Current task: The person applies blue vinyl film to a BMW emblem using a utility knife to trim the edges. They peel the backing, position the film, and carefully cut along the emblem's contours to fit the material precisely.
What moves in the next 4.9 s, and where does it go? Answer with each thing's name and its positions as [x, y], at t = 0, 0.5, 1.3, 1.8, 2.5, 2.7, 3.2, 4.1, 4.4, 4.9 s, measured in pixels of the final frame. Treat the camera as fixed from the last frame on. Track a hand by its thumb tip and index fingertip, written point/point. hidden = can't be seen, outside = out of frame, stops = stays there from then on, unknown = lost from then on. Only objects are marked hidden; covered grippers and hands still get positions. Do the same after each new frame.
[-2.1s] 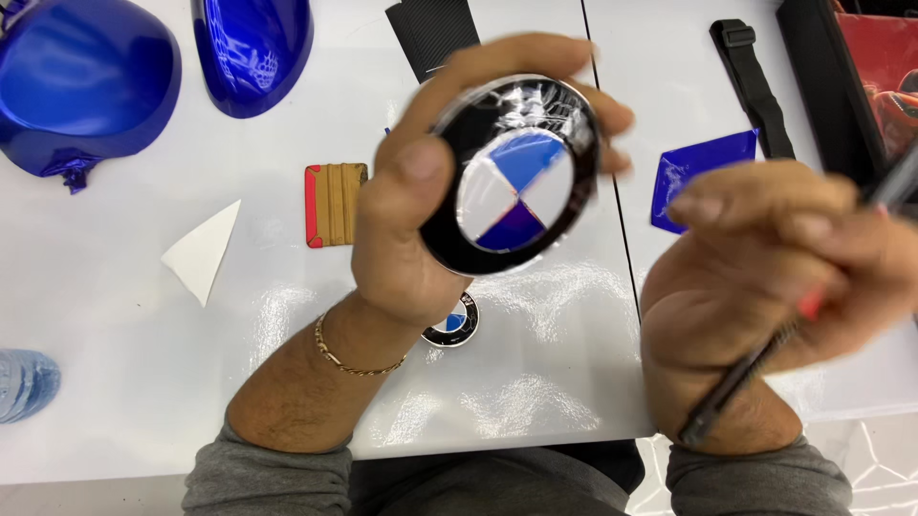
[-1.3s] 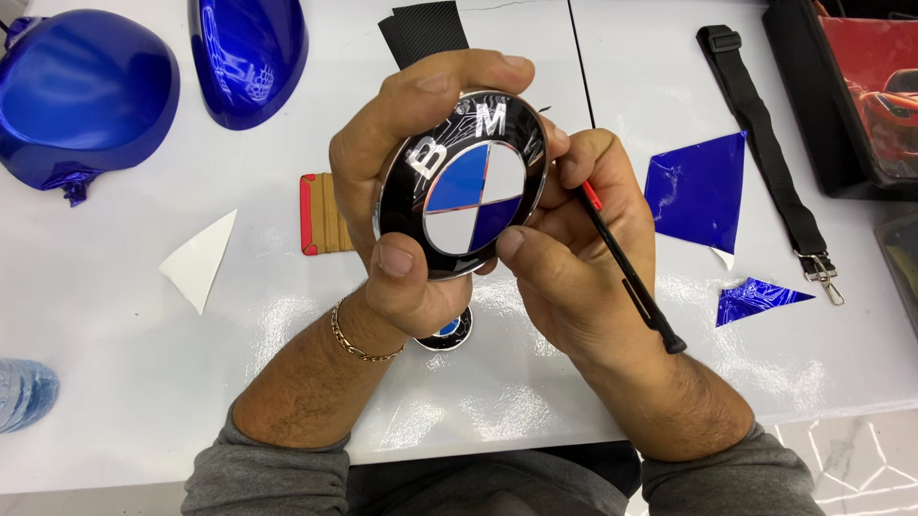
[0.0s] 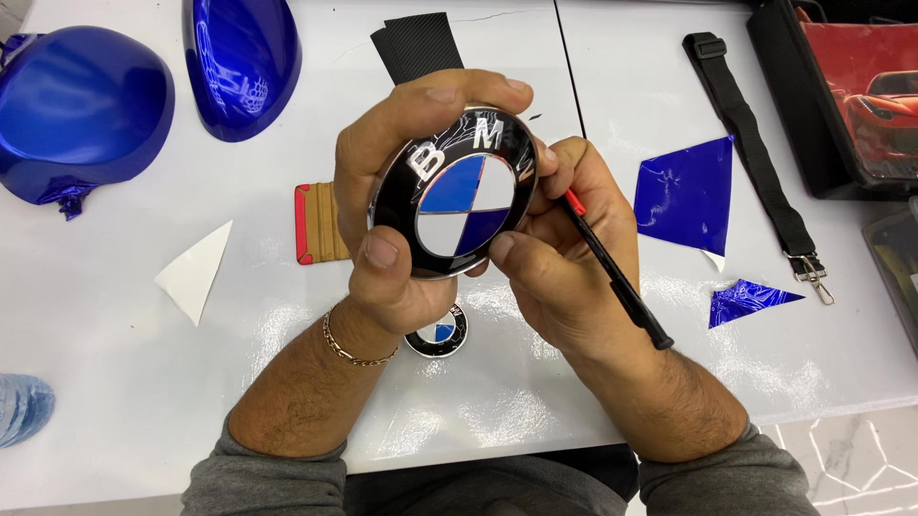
large BMW emblem: [455, 192] [460, 187] [458, 183] [460, 182] [461, 178] [462, 177] [461, 179] [524, 139] [506, 143] [511, 147]
black and red utility knife: [602, 252] [596, 241] [591, 234] [592, 230] [595, 227] [590, 226] [593, 227] [709, 198] [683, 211] [671, 220]
left hand: [385, 238]/[444, 123] [391, 228]/[455, 116] [394, 224]/[463, 109] [402, 225]/[463, 110] [400, 214]/[466, 107] [403, 212]/[462, 102] [401, 222]/[461, 108] [544, 166]/[512, 65] [525, 162]/[500, 89] [521, 159]/[501, 125]
right hand: [496, 248]/[548, 198] [494, 241]/[549, 192] [488, 234]/[546, 187] [491, 233]/[548, 183] [497, 230]/[548, 184] [491, 230]/[545, 180] [496, 231]/[546, 181] [598, 151]/[679, 139] [569, 172]/[665, 165] [558, 181]/[655, 183]

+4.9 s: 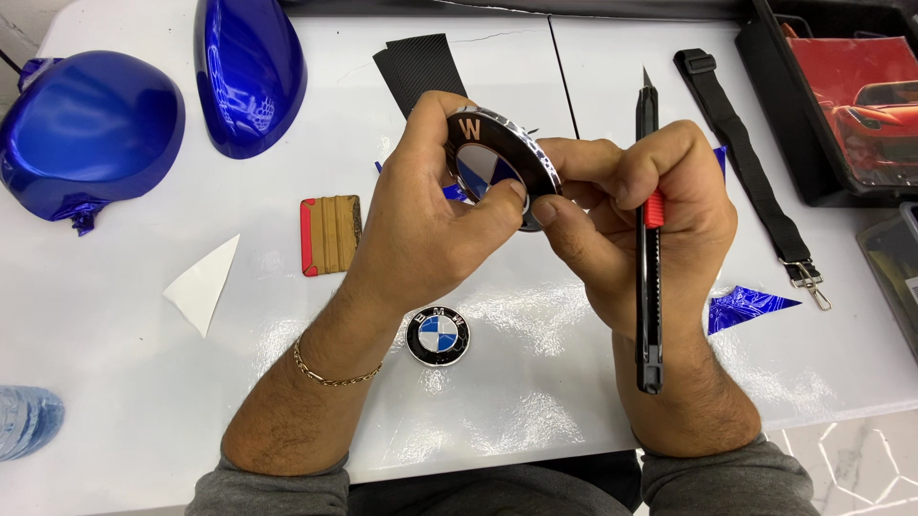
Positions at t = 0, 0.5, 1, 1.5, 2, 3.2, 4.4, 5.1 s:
large BMW emblem: [499, 169] [517, 169] [508, 198] [500, 203] [500, 203] [495, 207] [499, 186] [515, 237]
black and red utility knife: [650, 236] [674, 198] [660, 205] [651, 207] [642, 207] [636, 208] [670, 200] [747, 355]
left hand: [509, 180]/[489, 148] [532, 165]/[508, 139] [531, 195]/[527, 161] [522, 200]/[524, 165] [522, 204]/[523, 172] [517, 206]/[518, 179] [521, 181]/[507, 140] [519, 244]/[480, 188]
right hand: [543, 201]/[634, 202] [572, 164]/[657, 158] [555, 198]/[628, 174] [549, 209]/[620, 173] [546, 214]/[615, 177] [545, 221]/[608, 183] [569, 193]/[645, 165] [678, 358]/[773, 324]

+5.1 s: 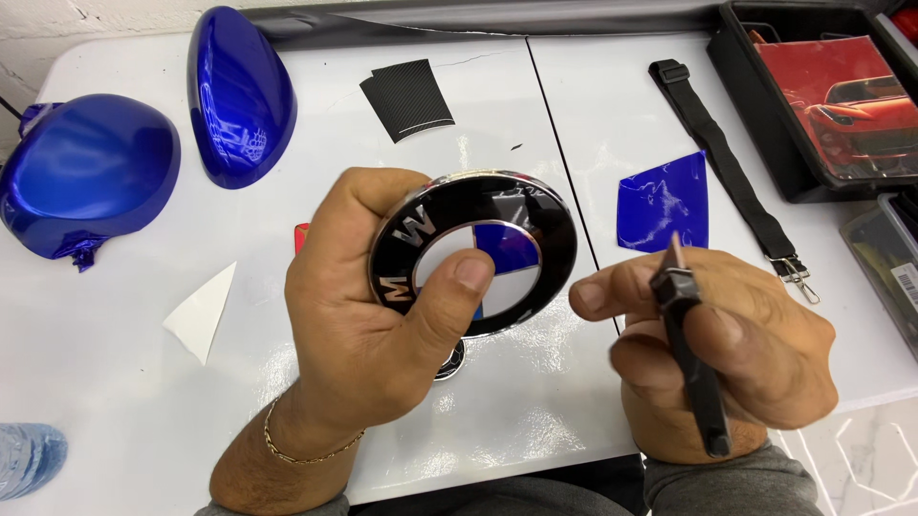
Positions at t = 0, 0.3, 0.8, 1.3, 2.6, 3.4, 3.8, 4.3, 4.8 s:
black and red utility knife: [693, 351] [715, 388] [660, 329] [660, 347] [657, 370] [666, 352] [664, 354] [670, 359] [671, 358]
left hand: [476, 260]/[441, 210] [488, 264]/[463, 162] [471, 241]/[465, 163] [482, 259]/[453, 182] [488, 267]/[465, 187] stops
right hand: [637, 358]/[705, 321] [747, 461]/[726, 365] [588, 301]/[656, 290] [599, 322]/[652, 306] [578, 325]/[631, 322] [590, 304]/[635, 304] [591, 307]/[635, 310] [593, 310]/[636, 313] [595, 312]/[642, 314]

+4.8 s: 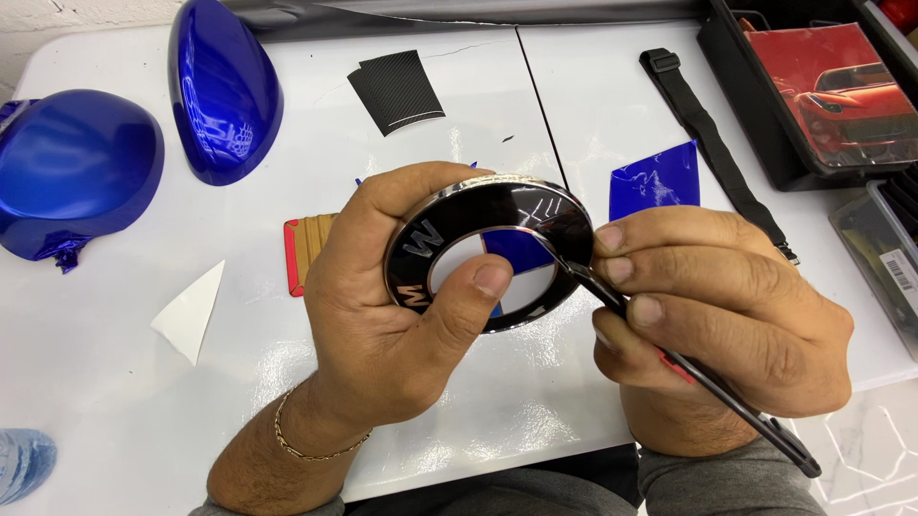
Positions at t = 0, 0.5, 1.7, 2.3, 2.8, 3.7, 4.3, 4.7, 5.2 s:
large BMW emblem: [488, 255] [485, 249] [475, 240] [478, 244] [477, 245] [479, 242] [474, 242] [469, 236] [467, 234]
black and red utility knife: [678, 358] [683, 353] [627, 232] [620, 231] [626, 224] [624, 222] [615, 224] [620, 213] [656, 192]
left hand: [495, 265]/[469, 184] [498, 258]/[471, 179] [490, 246]/[510, 211] [492, 246]/[513, 215] [494, 241]/[510, 206] [495, 242]/[511, 202] [490, 243]/[507, 206] [487, 239]/[499, 199] [477, 233]/[498, 194]
right hand: [600, 312]/[647, 313] [606, 319]/[646, 303] [519, 238]/[579, 201] [530, 243]/[570, 211] [519, 238]/[576, 198] [527, 231]/[580, 195] [519, 234]/[571, 198] [509, 218]/[580, 185] [560, 165]/[609, 161]

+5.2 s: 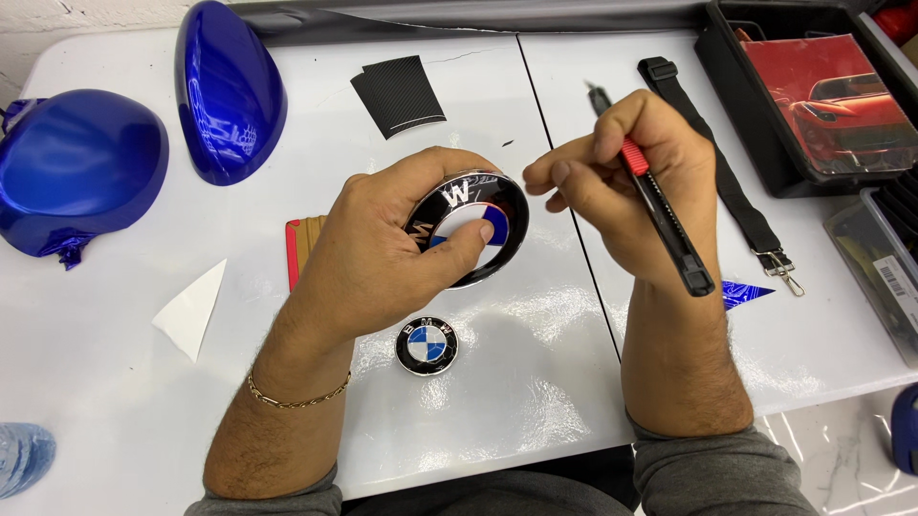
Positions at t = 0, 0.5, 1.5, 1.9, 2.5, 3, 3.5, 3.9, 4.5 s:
large BMW emblem: [468, 229] [469, 204] [469, 186] [480, 185] [480, 170] [457, 191] [458, 288] [457, 291] [462, 301]
black and red utility knife: [650, 191] [695, 190] [614, 210] [624, 208] [622, 195] [552, 184] [517, 268] [509, 274] [518, 267]
small BMW emblem: [426, 345] [426, 345] [426, 345] [426, 345] [426, 345] [426, 345] [426, 345] [426, 345] [405, 338]
left hand: [477, 228]/[498, 191] [482, 205]/[482, 139] [446, 160]/[476, 123] [464, 172]/[468, 135] [452, 163]/[444, 135] [438, 170]/[437, 180] [428, 286]/[429, 277] [427, 291]/[424, 280] [433, 367]/[410, 297]
right hand: [558, 165]/[604, 160] [642, 140]/[669, 146] [526, 185]/[599, 171] [559, 145]/[613, 170] [533, 158]/[604, 158] [489, 173]/[530, 173] [478, 276]/[499, 263] [476, 289]/[497, 271] [477, 292]/[503, 264]

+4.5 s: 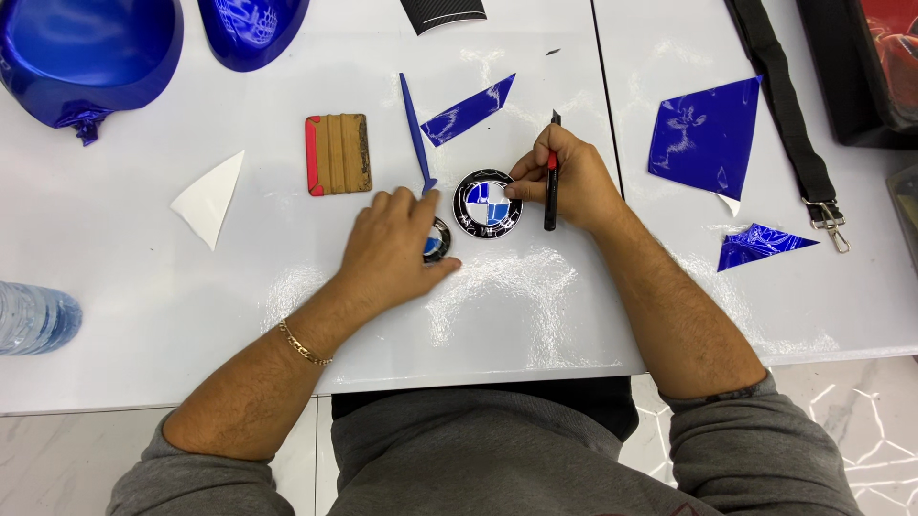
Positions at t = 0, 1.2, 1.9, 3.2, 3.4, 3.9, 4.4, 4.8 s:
black and red utility knife: [552, 172] [601, 130] [616, 146] [525, 156] [569, 152] [589, 185] [604, 164] [604, 164]
small BMW emblem: [425, 239] [399, 235] stops
long blue vinyl strip: [468, 110] [486, 96] [546, 105] [495, 98] [517, 94] [478, 83] [484, 119] [465, 127]
left hand: [451, 266]/[434, 193] [449, 115]/[440, 111] [472, 117]/[487, 101] [466, 132]/[471, 132] [445, 121]/[451, 120] [429, 106]/[433, 106] [481, 147]/[481, 145] [484, 167]/[486, 158]
right hand: [505, 196]/[536, 167] [564, 104]/[569, 115] [566, 105]/[564, 109] [468, 147]/[496, 132] [524, 142]/[535, 127] [626, 171]/[589, 145] [477, 161]/[490, 142] [482, 174]/[488, 159]

